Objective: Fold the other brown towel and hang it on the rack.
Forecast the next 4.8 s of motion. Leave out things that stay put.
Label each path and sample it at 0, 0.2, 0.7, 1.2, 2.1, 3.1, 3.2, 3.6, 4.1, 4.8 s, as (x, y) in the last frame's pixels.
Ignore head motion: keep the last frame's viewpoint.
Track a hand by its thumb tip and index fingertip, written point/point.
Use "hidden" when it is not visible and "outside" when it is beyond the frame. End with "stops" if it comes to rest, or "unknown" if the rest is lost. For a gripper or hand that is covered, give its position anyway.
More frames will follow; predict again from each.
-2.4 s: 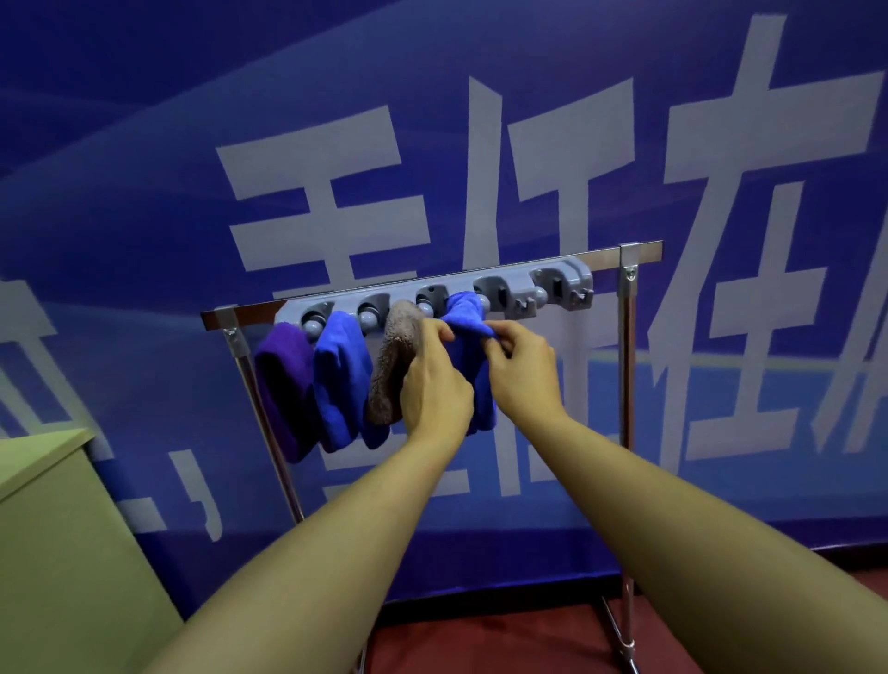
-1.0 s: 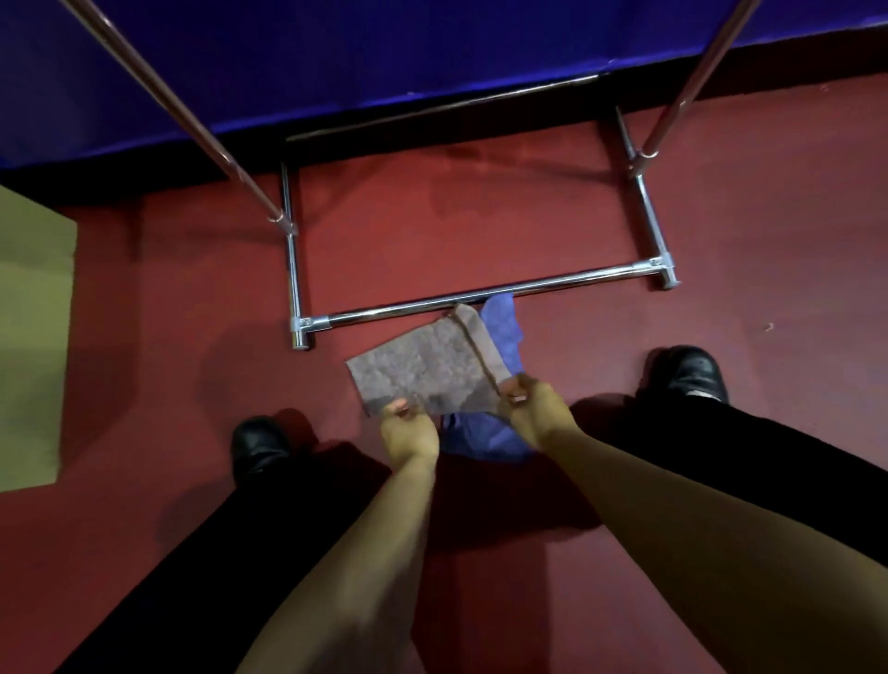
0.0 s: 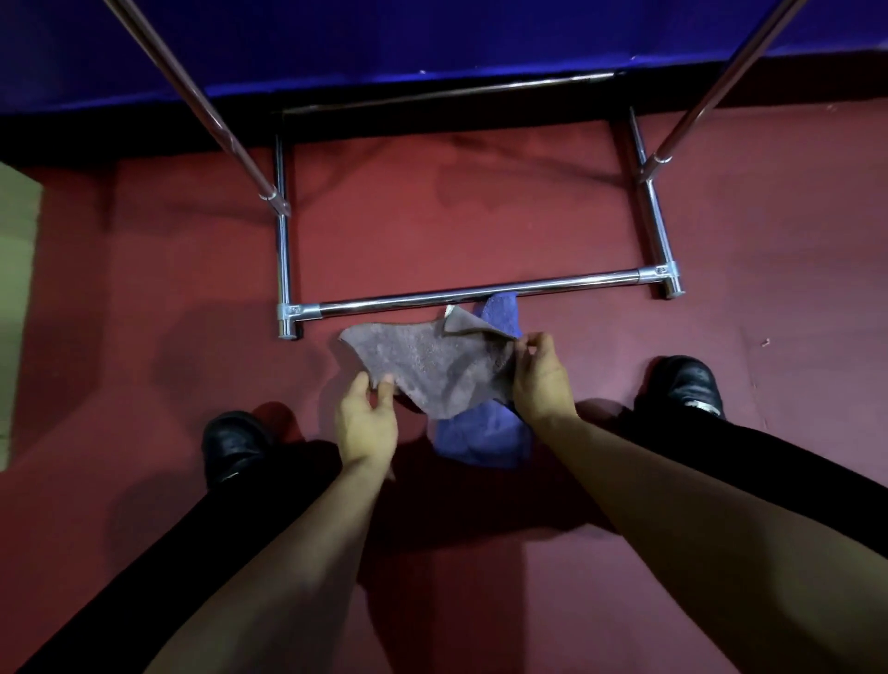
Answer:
brown towel: (438, 367) (454, 387) (521, 547) (549, 591) (597, 451) (562, 445) (559, 450) (625, 476) (601, 454) (614, 484)
left hand: (390, 378)/(382, 388) (392, 359)/(387, 372) (244, 440)/(286, 423) (212, 538)/(212, 491) (177, 415)/(129, 347) (168, 415)/(166, 369) (168, 411)/(165, 365) (168, 415)/(131, 356) (230, 438)/(152, 370) (233, 426)/(266, 414)
right hand: (519, 343)/(521, 352) (536, 334)/(539, 327) (741, 429)/(721, 432) (842, 443)/(810, 391) outside outside/(849, 353) outside/(873, 333) outside outside outside

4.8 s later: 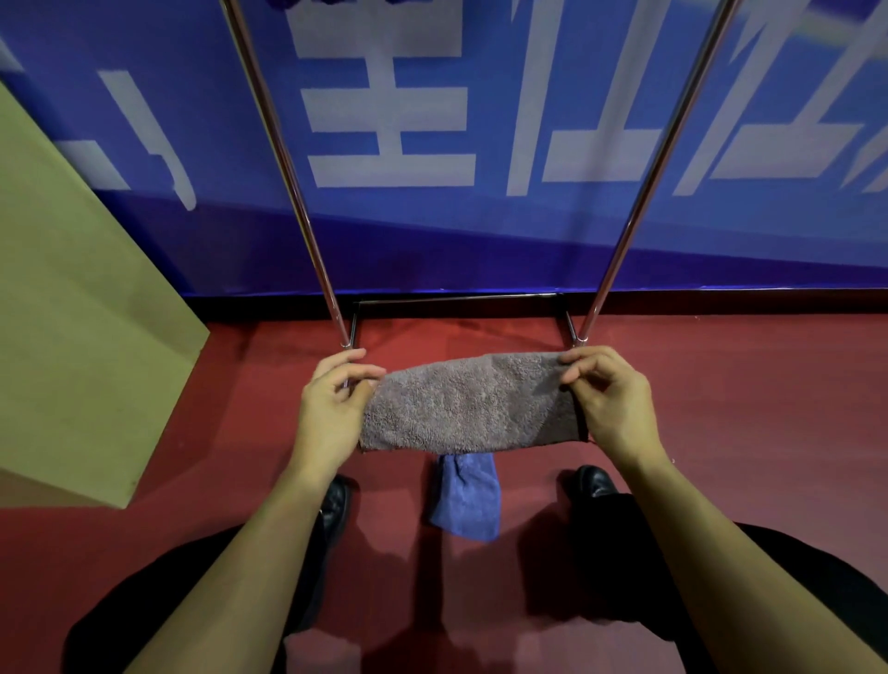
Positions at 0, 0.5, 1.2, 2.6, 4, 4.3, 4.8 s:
brown towel: (472, 404) (472, 407) (469, 405) (463, 404) (478, 398) (476, 374) (465, 384)
left hand: (371, 381)/(384, 374) (379, 395)/(392, 381) (370, 400)/(391, 386) (396, 390)/(370, 350) (467, 424)/(444, 367) (464, 423)/(456, 395) (440, 410)/(456, 388)
right hand: (575, 382)/(568, 384) (567, 392)/(543, 378) (577, 387)/(548, 390) (542, 421)/(569, 419) (485, 399)/(486, 377) (485, 396)/(488, 364) (490, 393)/(493, 385)

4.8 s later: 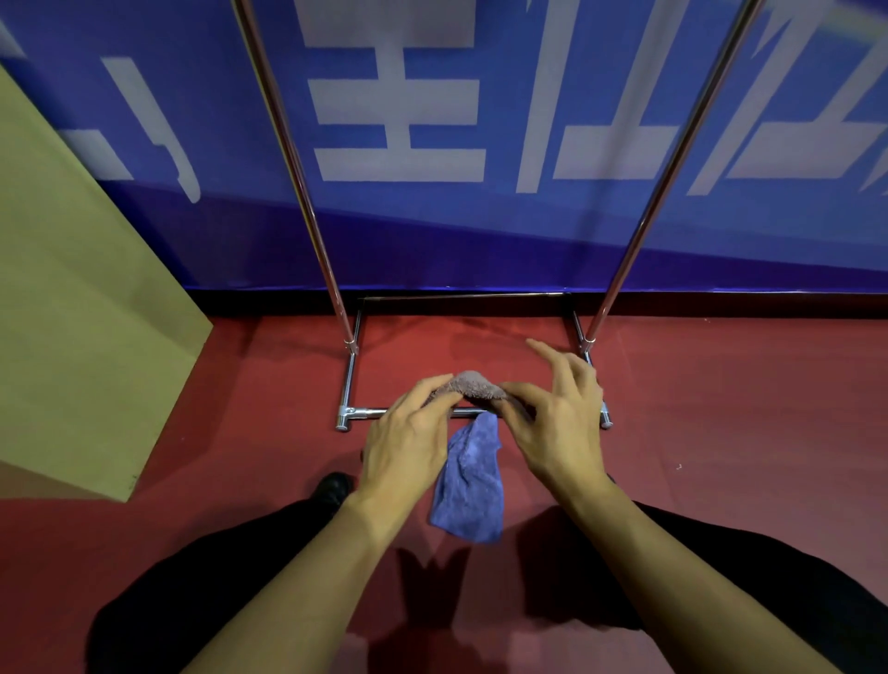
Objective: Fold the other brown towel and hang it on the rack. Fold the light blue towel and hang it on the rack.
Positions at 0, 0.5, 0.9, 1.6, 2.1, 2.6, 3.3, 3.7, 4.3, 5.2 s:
brown towel: (472, 386) (473, 422) (479, 412) (543, 232) outside outside outside stops
light blue towel: (469, 482) (469, 482) (469, 482) (469, 482) (469, 482) (469, 482) (469, 482) (469, 482) (469, 482) (469, 440)
left hand: (446, 413)/(463, 391) (458, 415)/(445, 373) (469, 410)/(479, 374) (597, 194)/(589, 136) outside outside outside (528, 234)/(532, 200) (447, 442)/(448, 427) (453, 473)/(451, 471)
right hand: (498, 396)/(501, 388) (486, 397)/(485, 405) (495, 389)/(474, 397) (604, 164)/(613, 116) outside outside outside (613, 201)/(613, 175) (501, 431)/(503, 424) (476, 472)/(485, 473)

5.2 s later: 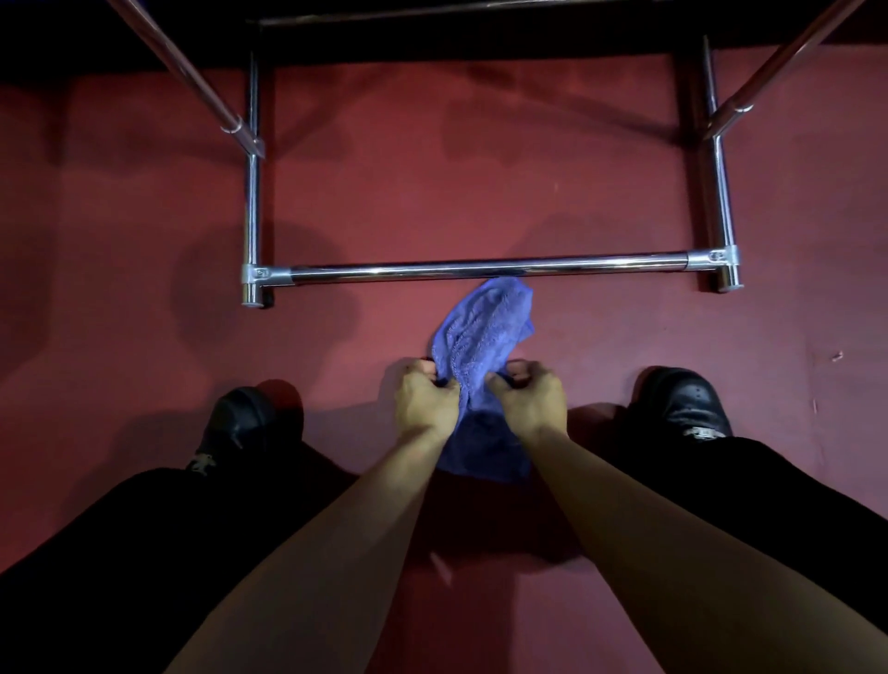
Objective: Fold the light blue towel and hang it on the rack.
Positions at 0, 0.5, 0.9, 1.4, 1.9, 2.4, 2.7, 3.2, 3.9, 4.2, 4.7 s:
light blue towel: (480, 372) (481, 408) hidden hidden hidden hidden hidden hidden hidden hidden hidden
left hand: (451, 381)/(447, 374) (463, 387)/(444, 384) (428, 360)/(394, 329) unknown
right hand: (489, 376)/(504, 374) (492, 376)/(500, 392) (502, 376)/(501, 366) (501, 618)/(529, 552) outside/(661, 614) outside unknown

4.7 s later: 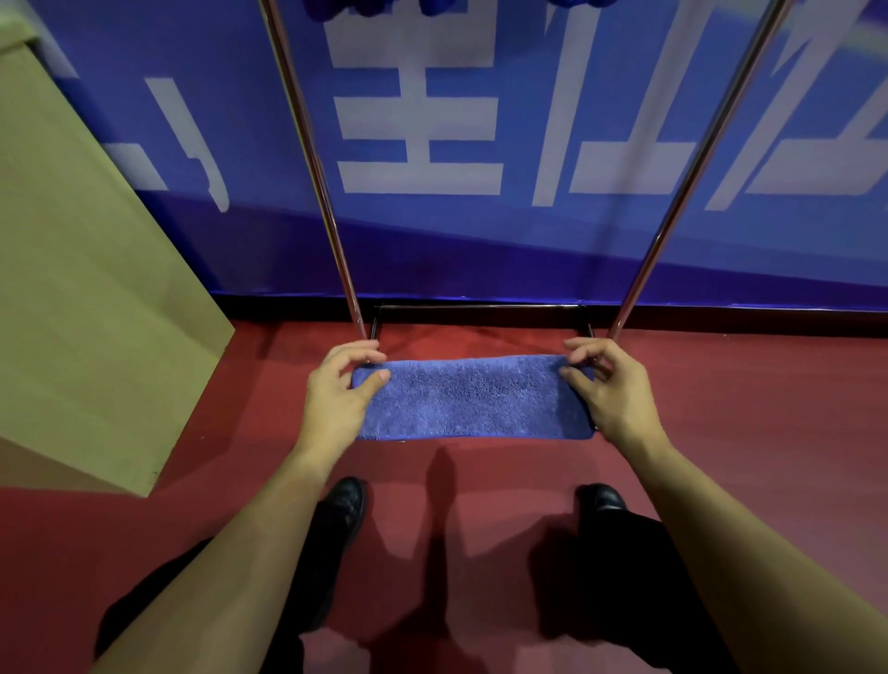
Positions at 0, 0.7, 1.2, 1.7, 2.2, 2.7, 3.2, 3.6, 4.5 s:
light blue towel: (475, 397) (471, 390) (473, 407) (473, 411) (476, 407) (469, 411) (436, 453) (451, 469) (440, 415)
left hand: (386, 376)/(384, 361) (350, 402)/(393, 397) (352, 415)/(400, 415) (399, 407)/(409, 402) (415, 414)/(406, 399) (418, 392)/(395, 351) (451, 417)/(445, 390) (449, 401)/(442, 371) (442, 388)/(451, 397)
right hand: (569, 374)/(572, 365) (579, 392)/(556, 394) (588, 402)/(550, 406) (532, 422)/(542, 400) (536, 411)/(556, 398) (540, 436)/(552, 387) (457, 461)/(463, 428) (451, 465)/(441, 437) (491, 387)/(508, 359)

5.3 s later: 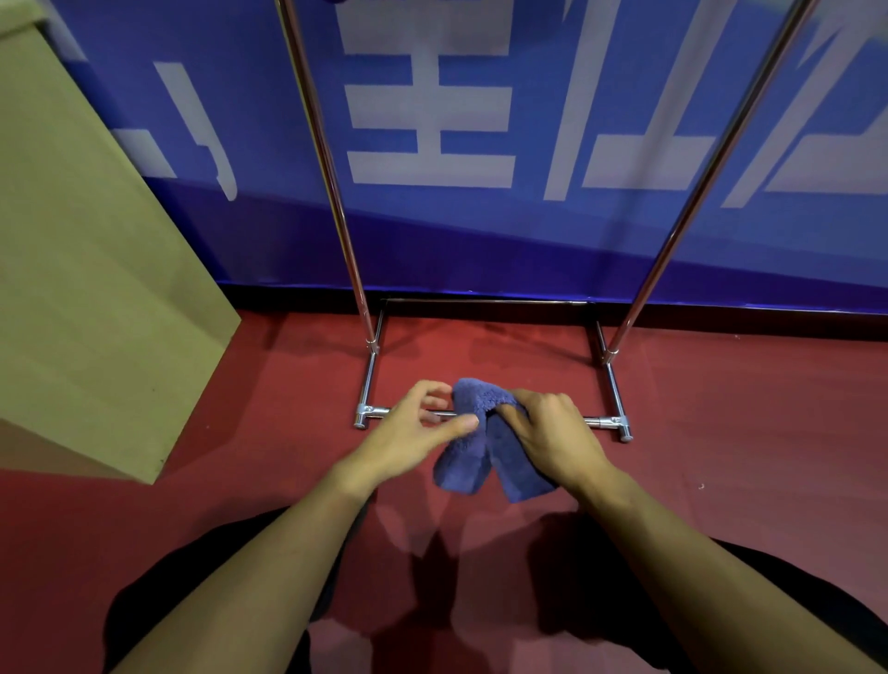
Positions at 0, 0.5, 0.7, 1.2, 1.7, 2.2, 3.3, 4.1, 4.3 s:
light blue towel: (484, 428) (482, 422) (475, 396) (481, 427) (480, 413) (547, 334) outside outside outside
left hand: (473, 422)/(455, 394) (470, 410)/(454, 420) (449, 409)/(444, 392) (473, 418)/(487, 392) (475, 414)/(484, 393) (539, 334)/(550, 285) outside outside outside
right hand: (502, 404)/(508, 420) (492, 398)/(529, 430) (489, 402)/(500, 409) (494, 399)/(468, 402) (490, 394)/(472, 406) (567, 314)/(547, 317) outside outside outside

